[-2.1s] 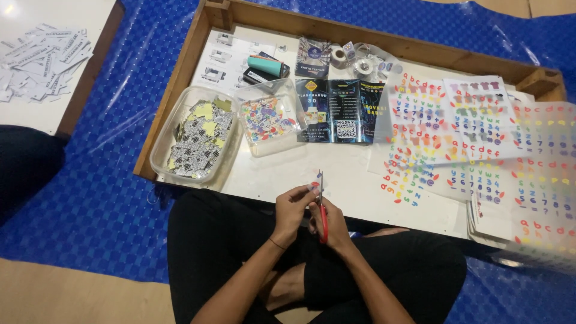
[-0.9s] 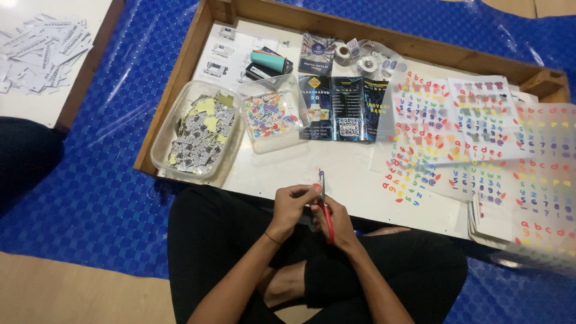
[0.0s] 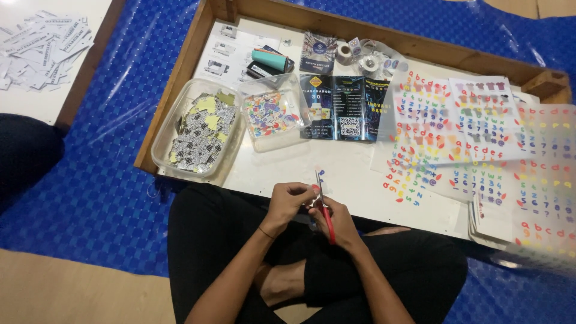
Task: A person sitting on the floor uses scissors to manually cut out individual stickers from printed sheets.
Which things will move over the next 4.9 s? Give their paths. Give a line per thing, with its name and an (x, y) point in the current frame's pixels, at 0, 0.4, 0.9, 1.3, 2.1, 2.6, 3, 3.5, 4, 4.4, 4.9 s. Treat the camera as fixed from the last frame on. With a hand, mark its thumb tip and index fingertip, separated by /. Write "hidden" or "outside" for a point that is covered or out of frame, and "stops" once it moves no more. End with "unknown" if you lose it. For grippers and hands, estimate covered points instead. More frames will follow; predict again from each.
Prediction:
left hand: (319, 192)/(317, 191) (318, 190)/(315, 184) (313, 189)/(311, 177) (312, 186)/(310, 171) (317, 189)/(311, 182) (318, 188)/(311, 182) (315, 184)/(311, 181) (316, 186)/(313, 185) stops

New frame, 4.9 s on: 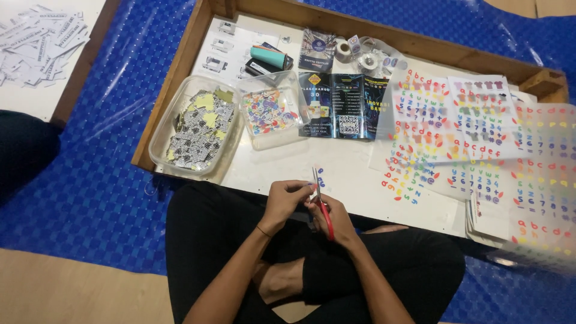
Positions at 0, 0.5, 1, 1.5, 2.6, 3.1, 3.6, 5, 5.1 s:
red-handled scissors: (322, 205) (334, 198) (339, 195) (326, 205) (324, 202) stops
left hand: (315, 188)/(313, 186) (315, 198)/(314, 193) (318, 191)/(316, 184) (317, 186)/(312, 181) (310, 183)/(305, 174) (315, 185)/(312, 172) stops
right hand: (307, 201)/(310, 211) (319, 194)/(320, 195) (324, 193)/(324, 194) (308, 198)/(308, 202) (310, 199)/(314, 208) (303, 207)/(307, 209) (305, 205)/(306, 210) (305, 201)/(307, 208) (306, 200)/(307, 209)

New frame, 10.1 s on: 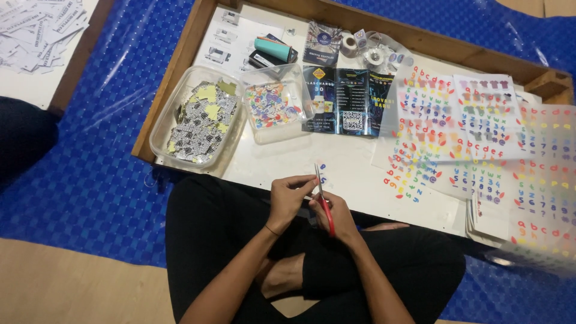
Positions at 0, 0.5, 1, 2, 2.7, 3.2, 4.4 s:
red-handled scissors: (324, 201) (324, 200) (324, 198) (333, 189) (321, 164) (293, 98) (363, 193)
small sticker strip with red leaf and blue numbers: (317, 180) (317, 179) (318, 179) (316, 181) (305, 162) hidden hidden
left hand: (319, 181)/(314, 173) (318, 179)/(315, 172) (320, 180)/(316, 173) (313, 178)/(313, 176) (299, 168)/(302, 163) (284, 159)/(288, 156) (323, 161)/(322, 158)
right hand: (309, 200)/(313, 208) (310, 197)/(313, 209) (311, 195)/(312, 206) (314, 186)/(317, 187) (306, 164)/(307, 162) (278, 100)/(284, 96) (353, 186)/(351, 187)

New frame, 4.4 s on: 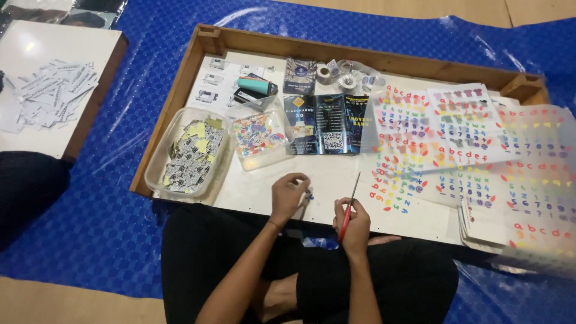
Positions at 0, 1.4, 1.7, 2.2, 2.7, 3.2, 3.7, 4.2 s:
red-handled scissors: (348, 209) (312, 218) stops
left hand: (309, 183)/(308, 180) (309, 199)/(304, 196) (309, 202)/(305, 198) (309, 201)/(305, 197) (309, 201)/(305, 197) (306, 203)/(304, 198) (303, 197)/(301, 192) (304, 199)/(299, 192)
right hand: (337, 203)/(337, 205) (299, 217)/(300, 223) (301, 215)/(301, 222) (300, 215)/(302, 222) (300, 216)/(302, 222) (301, 218)/(304, 225) (299, 219)/(304, 227) (295, 216)/(301, 223)

